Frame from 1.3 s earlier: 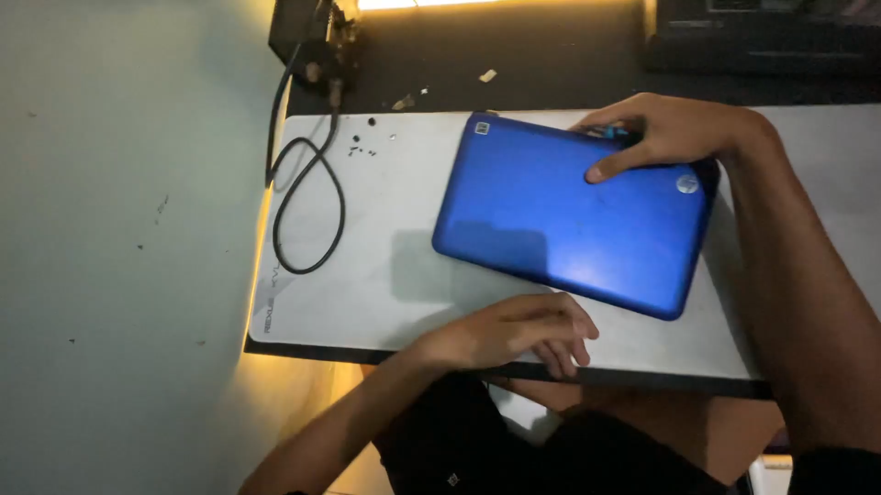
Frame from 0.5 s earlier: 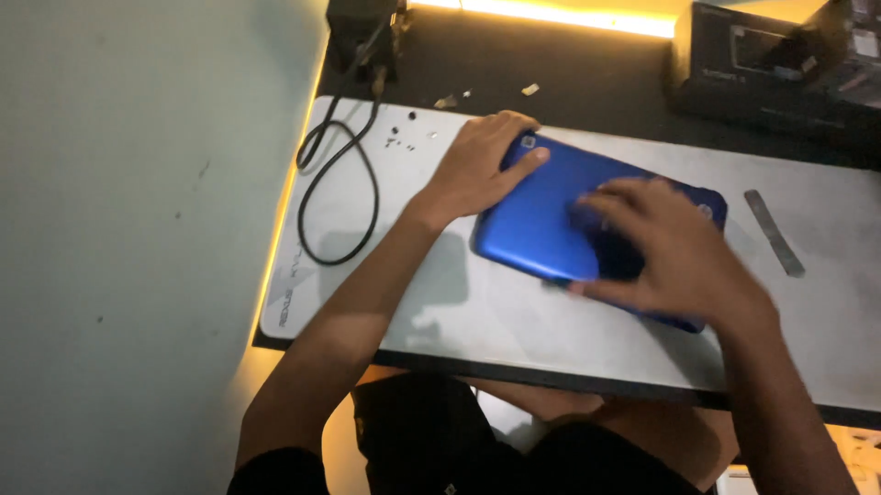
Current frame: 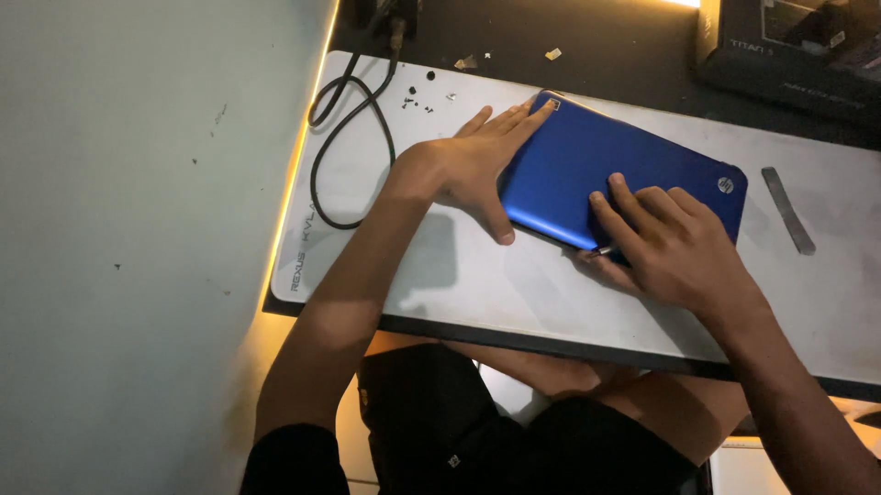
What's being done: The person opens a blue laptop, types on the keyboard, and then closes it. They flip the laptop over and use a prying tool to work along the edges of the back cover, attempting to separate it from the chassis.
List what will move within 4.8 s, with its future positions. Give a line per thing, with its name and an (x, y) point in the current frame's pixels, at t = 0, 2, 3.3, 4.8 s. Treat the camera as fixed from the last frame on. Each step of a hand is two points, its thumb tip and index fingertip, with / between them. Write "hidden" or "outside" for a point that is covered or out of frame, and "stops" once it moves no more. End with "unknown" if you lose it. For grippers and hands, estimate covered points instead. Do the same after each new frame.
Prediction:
blue HP laptop: (619, 190) (646, 158) (646, 174) (606, 164)
flat metal prying tool: (787, 210) (787, 210) (816, 213) (761, 114)
blue and black screwdriver: (606, 252) hidden (738, 180) (754, 122)
left hand: (507, 247)/(547, 100) (549, 203)/(544, 103) (586, 188)/(582, 144) (603, 166)/(605, 137)
right hand: (579, 257)/(598, 201) outside (758, 186)/(762, 181) (692, 135)/(685, 135)

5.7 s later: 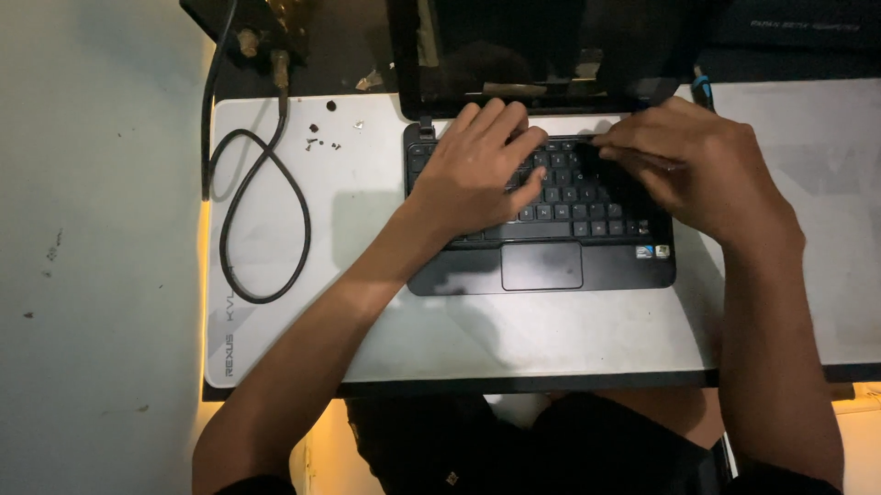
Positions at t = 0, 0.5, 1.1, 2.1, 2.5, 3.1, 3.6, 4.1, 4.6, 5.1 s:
flat metal prying tool: (640, 151) (629, 166) hidden hidden (683, 101) (743, 126) (698, 138) (683, 144) (676, 71) (681, 99)
left hand: (541, 165)/(534, 142) (541, 169)/(535, 137) (541, 175)/(537, 137) (538, 172)/(535, 136) (574, 185)/(567, 136) (601, 186)/(595, 136) (603, 185)/(591, 137) (604, 186)/(594, 136) (603, 186)/(591, 139) (575, 151)/(580, 72)
right hand: (626, 168)/(601, 146) (619, 172)/(589, 151) (606, 140)/(594, 123) (632, 146)/(615, 123) (642, 128)/(628, 118) (680, 125)/(678, 107) (666, 153)/(653, 136) (660, 154)/(644, 135) (639, 126)/(642, 138) (647, 141)/(645, 126)

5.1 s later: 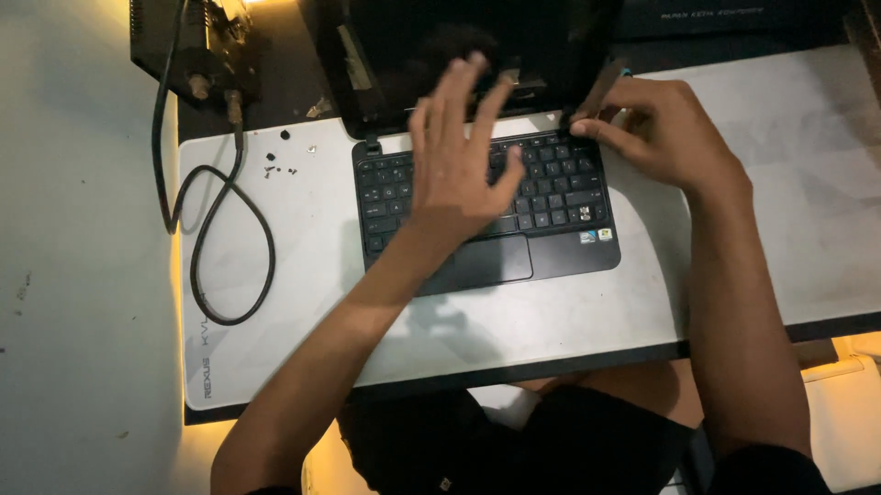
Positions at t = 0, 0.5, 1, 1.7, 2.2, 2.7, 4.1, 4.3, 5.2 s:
blue HP laptop: (482, 170) (481, 172) (480, 170) (490, 174) (492, 181) hidden (495, 216) (491, 215) (468, 181)
flat metal prying tool: (597, 91) (610, 119) (646, 51) (616, 73) (608, 97) (586, 108) (585, 83) (581, 79) (594, 79)
blue and black screwdriver: (626, 76) (626, 76) (626, 76) (640, 104) (638, 92) (645, 102) (643, 111) (629, 110) hidden
left hand: (516, 150)/(504, 77) (506, 147)/(497, 69) (528, 168)/(525, 138) (403, 217)/(408, 163) (395, 77)/(362, 98) unknown
right hand: (578, 133)/(576, 119) (589, 136)/(583, 126) (636, 96)/(662, 37) (608, 111)/(603, 83) (630, 105)/(639, 99) (646, 96)/(641, 81) (587, 99)/(607, 67) (571, 100)/(596, 67) (602, 108)/(596, 88)

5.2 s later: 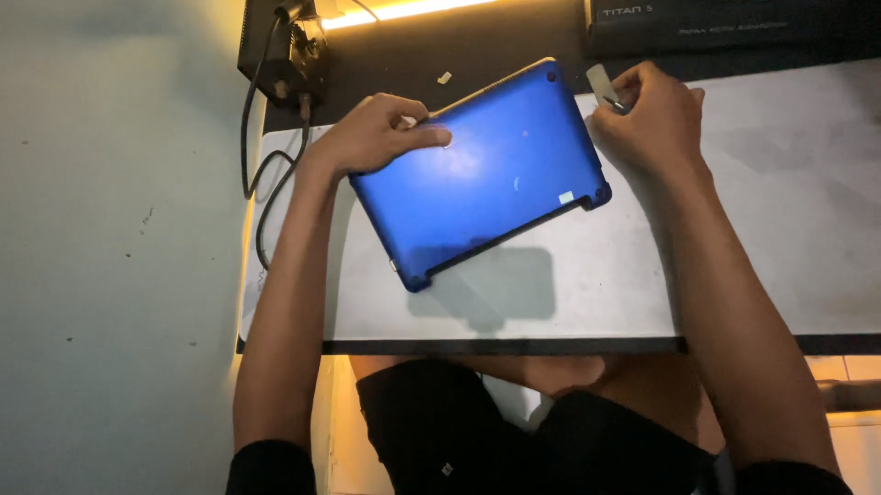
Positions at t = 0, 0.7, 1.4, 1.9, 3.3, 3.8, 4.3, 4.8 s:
blue HP laptop: (479, 172) (515, 180) (506, 186) (513, 212) (507, 137) (505, 133) (506, 137) (496, 142)
flat metal prying tool: (606, 91) (615, 82) (628, 63) (565, 112) outside outside outside (438, 13)
left hand: (448, 130)/(425, 149) (477, 137)/(451, 137) (519, 165)/(474, 136) (478, 141)/(444, 126) (435, 95)/(408, 88) (383, 70)/(397, 94) (386, 74)/(401, 96) (384, 74)/(398, 104)
right hand: (611, 116)/(609, 100) (625, 89)/(617, 85) (624, 72)/(626, 75) (554, 127)/(593, 134) (505, 14)/(511, 13) (447, 39)/(461, 13) (440, 39)/(459, 69) (439, 62)/(479, 76)

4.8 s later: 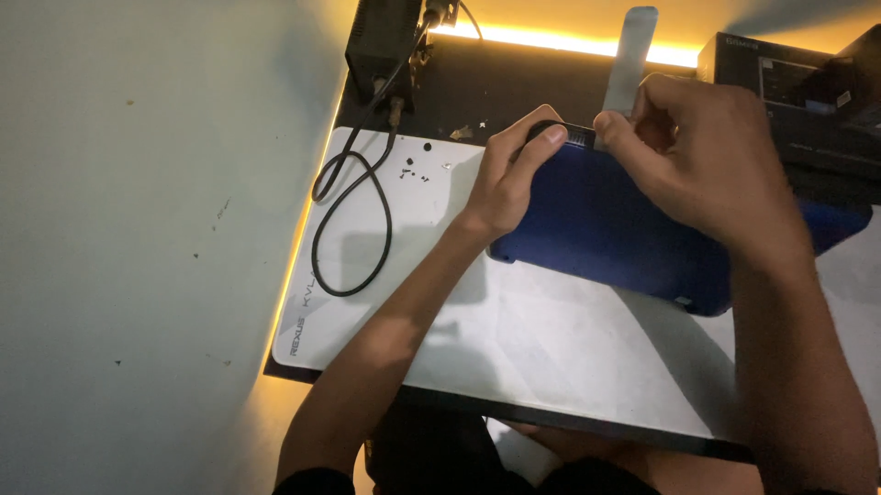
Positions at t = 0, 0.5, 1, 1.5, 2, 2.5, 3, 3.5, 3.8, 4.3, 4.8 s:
blue HP laptop: (644, 223) (644, 223) (628, 229) (636, 235) (645, 223) (650, 226) (652, 239) (659, 241) (656, 241) (655, 233) (591, 223)
flat metal prying tool: (624, 76) (607, 65) (588, 49) (565, 65) (774, 108) (702, 75) (680, 85) (762, 138) (724, 134) (749, 117) (772, 101)
left hand: (559, 126)/(554, 157) (523, 113)/(553, 157) (520, 112)/(571, 148) (528, 116)/(593, 111) (536, 120)/(555, 146) (536, 122)/(558, 141) (550, 131)/(551, 161) (564, 139)/(569, 161) (564, 138)/(566, 163) (554, 121)/(543, 152) (513, 95)/(480, 134)
right hand: (602, 123)/(646, 151) (589, 116)/(622, 146) (561, 112)/(572, 116) (550, 113)/(610, 139) (709, 155)/(701, 143) (668, 137)/(670, 148) (656, 145)/(693, 163) (719, 165)/(715, 180) (693, 153)/(675, 149) outside (783, 73)/(713, 122)

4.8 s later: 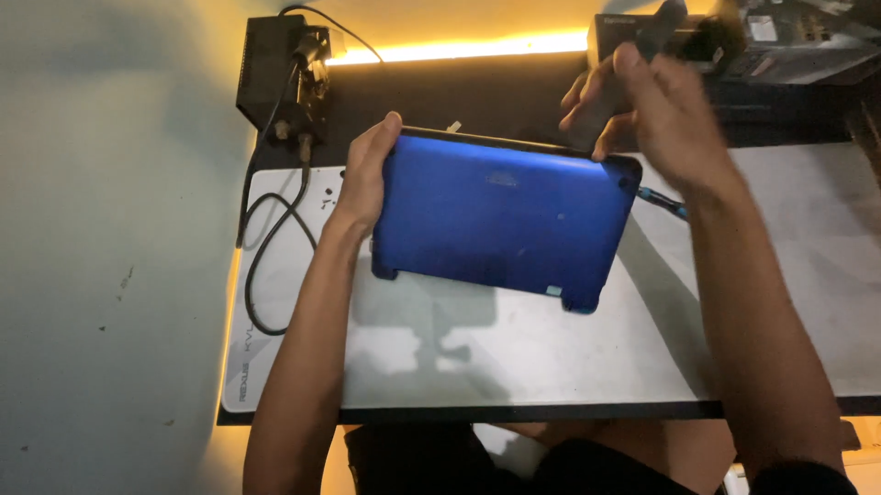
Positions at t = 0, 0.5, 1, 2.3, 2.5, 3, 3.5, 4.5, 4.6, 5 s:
blue HP laptop: (502, 219) (496, 249) (524, 253) (537, 246) (539, 252) (538, 254) (539, 260) stops
flat metal prying tool: (626, 76) (590, 153) (609, 148) (632, 162) (637, 161) (636, 175) (628, 173) (606, 162) (605, 156) (609, 156)
left hand: (396, 115)/(378, 155) (473, 154)/(444, 156) (505, 141)/(483, 148) (500, 134)/(486, 136) (505, 139)/(490, 139) (507, 140)/(491, 140) (511, 147)/(496, 148) stops
right hand: (623, 49)/(585, 103) (565, 138)/(561, 152) (577, 139)/(575, 152) (578, 168)/(595, 187) (577, 167)/(621, 203) (577, 176)/(610, 212) (571, 187)/(605, 223) (555, 172)/(577, 197) (555, 169)/(604, 192) (554, 172)/(600, 202)

